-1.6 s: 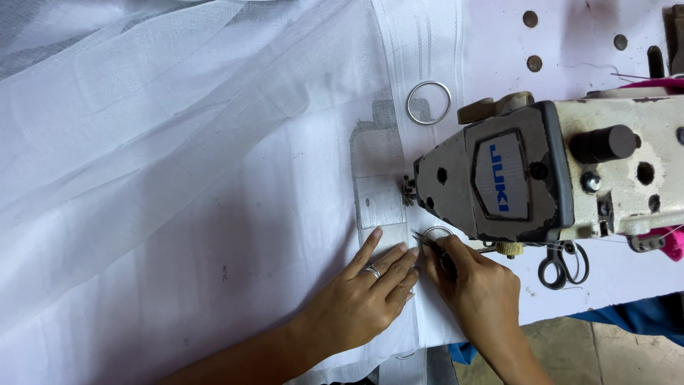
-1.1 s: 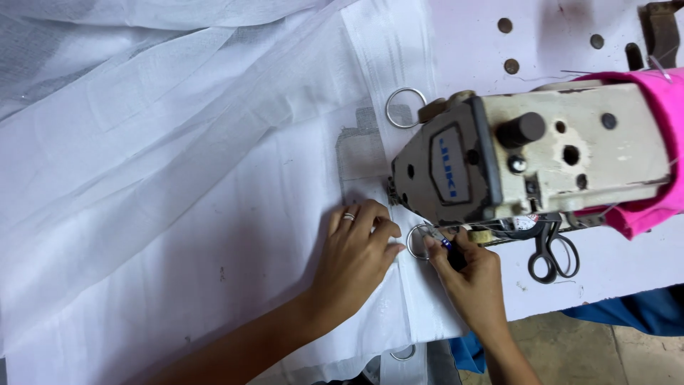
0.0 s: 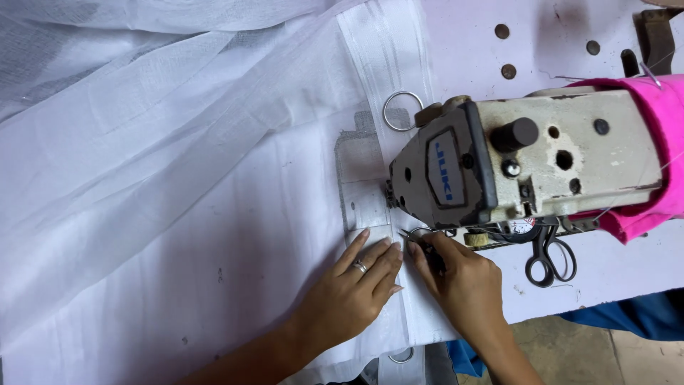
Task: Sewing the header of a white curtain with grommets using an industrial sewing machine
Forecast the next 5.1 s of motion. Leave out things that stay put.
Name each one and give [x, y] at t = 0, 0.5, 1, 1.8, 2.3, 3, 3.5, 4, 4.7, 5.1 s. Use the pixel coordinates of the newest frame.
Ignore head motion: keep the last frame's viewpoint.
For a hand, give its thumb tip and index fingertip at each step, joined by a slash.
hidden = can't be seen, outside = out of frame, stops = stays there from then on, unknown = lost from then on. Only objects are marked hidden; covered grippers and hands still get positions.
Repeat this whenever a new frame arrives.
blue thread snips: [426, 249] [415, 242] [417, 238] [435, 249] [438, 248] [441, 246] [425, 246] [424, 231] [463, 245] [489, 254]
left hand: [403, 283]/[401, 256] [399, 280]/[396, 258] [398, 279]/[398, 256] [391, 225]/[386, 227] unknown
right hand: [413, 250]/[421, 244] [409, 243]/[421, 242] [412, 240]/[424, 240] [413, 239]/[424, 249] [422, 237]/[424, 228] [418, 239]/[426, 238] [415, 245]/[425, 236] [414, 238]/[424, 232] [445, 238]/[456, 233] [469, 241]/[483, 247]

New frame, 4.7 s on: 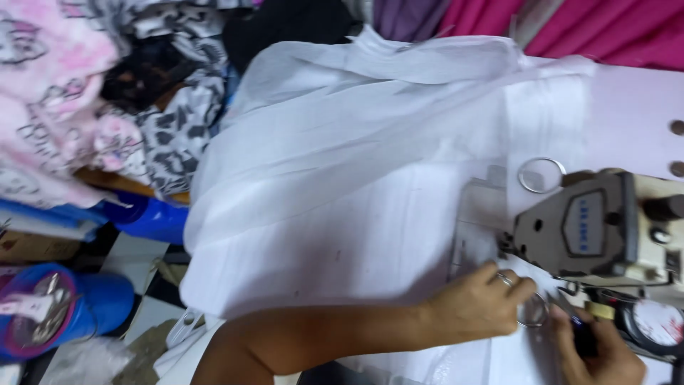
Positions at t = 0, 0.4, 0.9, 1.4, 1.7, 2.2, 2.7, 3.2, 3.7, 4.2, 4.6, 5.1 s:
blue thread snips: [578, 325] [608, 350] [604, 360] [588, 349] [595, 349] [597, 342] [596, 344] [597, 352] [592, 360] stops
sheer white curtain with grommets: [374, 186] [374, 186] [374, 186] [374, 186] [374, 186] [374, 186] [374, 186] [374, 186] [385, 188] [382, 181] [380, 182] [384, 175]
left hand: [511, 292]/[500, 303] [519, 287]/[501, 299] [501, 273]/[492, 286] [482, 254]/[481, 269] [490, 268]/[483, 288] [514, 273]/[493, 295] [498, 277]/[493, 293] [335, 277]/[336, 272] [258, 266]/[256, 260] [266, 229]/[256, 205] [247, 209]/[239, 191] [238, 207]/[233, 207]
right hand: [555, 312]/[569, 314] [583, 330]/[601, 344] [584, 344]/[593, 348] [576, 339]/[590, 342] [574, 333]/[590, 330] [580, 326]/[601, 334] [578, 328]/[600, 335] [591, 333]/[605, 328] [499, 305]/[503, 282] [477, 327]/[514, 281] [478, 332]/[510, 284] [512, 308]/[532, 276]

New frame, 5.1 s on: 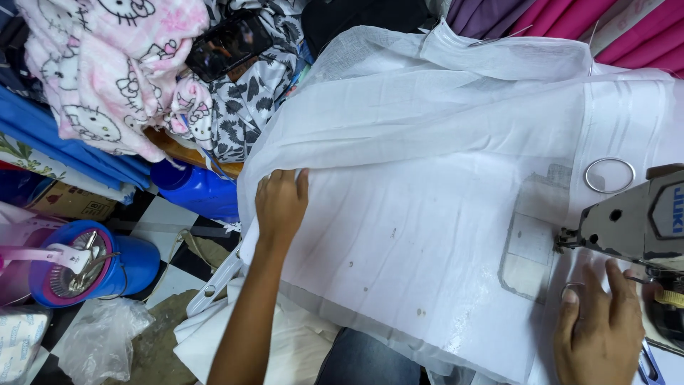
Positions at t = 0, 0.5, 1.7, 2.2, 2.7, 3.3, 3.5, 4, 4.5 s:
blue thread snips: [649, 361] [649, 361] [649, 361] [649, 361] [649, 361] [649, 361] [649, 361] [655, 365] [576, 380]
sheer white curtain with grommets: [440, 163] [438, 168] [441, 165] [437, 175] [446, 174] [441, 170] [435, 166] [437, 169] [433, 175]
left hand: [304, 174]/[297, 174] [306, 224]/[281, 190] [395, 235]/[376, 195] [408, 222]/[414, 201] [545, 321]/[569, 305] [521, 303]/[555, 305] [521, 297]/[551, 300] [536, 362]/[560, 343] outside/[548, 366]
right hand: [568, 295]/[590, 268] [553, 288]/[588, 258] [551, 286]/[571, 251] [548, 316]/[582, 277] [569, 350]/[587, 317] outside/[641, 378] [575, 379]/[604, 377] [639, 366]/[664, 359] [555, 379]/[573, 369]

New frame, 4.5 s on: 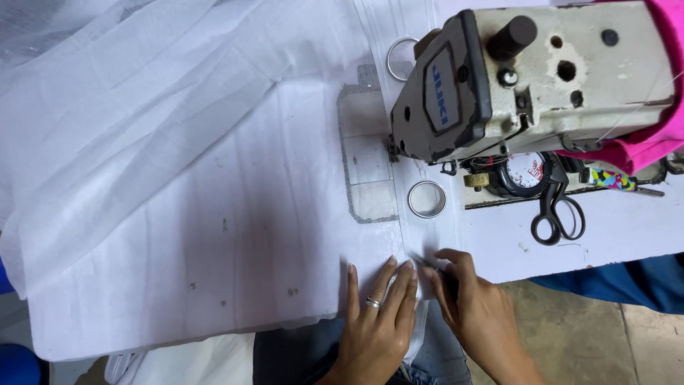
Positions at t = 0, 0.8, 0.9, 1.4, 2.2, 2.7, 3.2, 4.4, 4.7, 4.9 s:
blue thread snips: [442, 275] [423, 260] [429, 265] [429, 266] [434, 259] [435, 258] [437, 257] [440, 258] [436, 259] [433, 259]
left hand: [419, 299]/[417, 277] [416, 299]/[415, 280] [417, 298]/[415, 279] [415, 295]/[415, 283] [415, 296]/[415, 291] [419, 298]/[417, 280] [419, 296]/[417, 284] stops
right hand: [431, 278]/[442, 260] [418, 265]/[429, 267] [421, 268]/[432, 267] [421, 273]/[436, 275] [422, 259]/[432, 257] [428, 258]/[441, 257] [428, 257]/[432, 250] [431, 262]/[438, 254] [429, 259]/[440, 258] [427, 260]/[432, 254]

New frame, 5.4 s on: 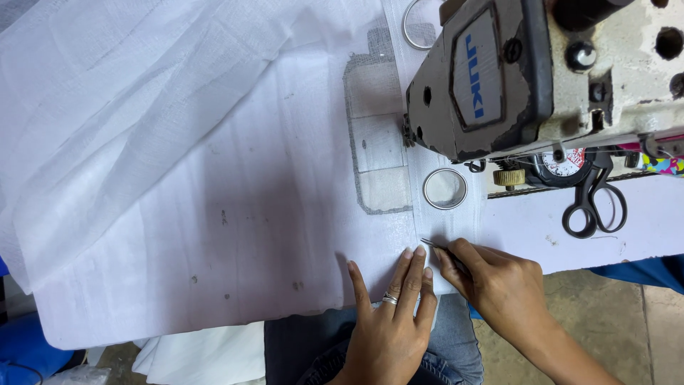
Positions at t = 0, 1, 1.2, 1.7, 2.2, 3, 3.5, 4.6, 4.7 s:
blue thread snips: [450, 256] [444, 253] [445, 254] [437, 247] [449, 252] [452, 237] [445, 247] [440, 233] [443, 232]
left hand: [429, 289]/[427, 282] [427, 290]/[426, 284] [428, 291]/[426, 285] [426, 292]/[427, 285] [429, 291]/[428, 284] [427, 290]/[428, 283] [431, 293]/[433, 261] [426, 281]/[426, 261] [424, 293]/[426, 260]
right hand: [440, 253]/[449, 254] [440, 256]/[458, 266] [441, 256]/[460, 266] [429, 244]/[438, 248] [439, 251]/[452, 256] [437, 234]/[447, 238] [439, 244]/[455, 252] [433, 230]/[439, 221] [434, 229]/[443, 225]

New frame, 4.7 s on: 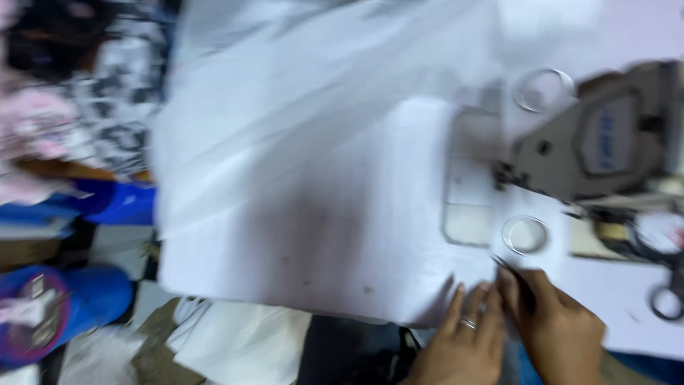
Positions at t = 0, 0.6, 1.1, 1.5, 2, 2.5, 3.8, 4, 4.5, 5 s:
blue thread snips: [518, 282] [516, 293] [513, 288] [510, 279] [525, 287] [511, 272] [514, 294] [515, 282] [516, 286] [524, 268]
left hand: [496, 332]/[501, 302] [504, 328]/[501, 296] [504, 325]/[500, 297] [504, 324]/[502, 297] [503, 327]/[500, 303] [501, 323]/[495, 312] [499, 328]/[495, 300] [496, 320]/[494, 303] [501, 323]/[494, 315] [496, 321]/[492, 311]
right hand: [509, 277]/[519, 275] [509, 284]/[520, 296] [507, 286]/[519, 292] [504, 277]/[513, 283] [508, 285]/[519, 279] [492, 276]/[509, 264] [503, 298]/[529, 303] [510, 281]/[528, 300] [510, 281]/[529, 303] [498, 272]/[523, 263]

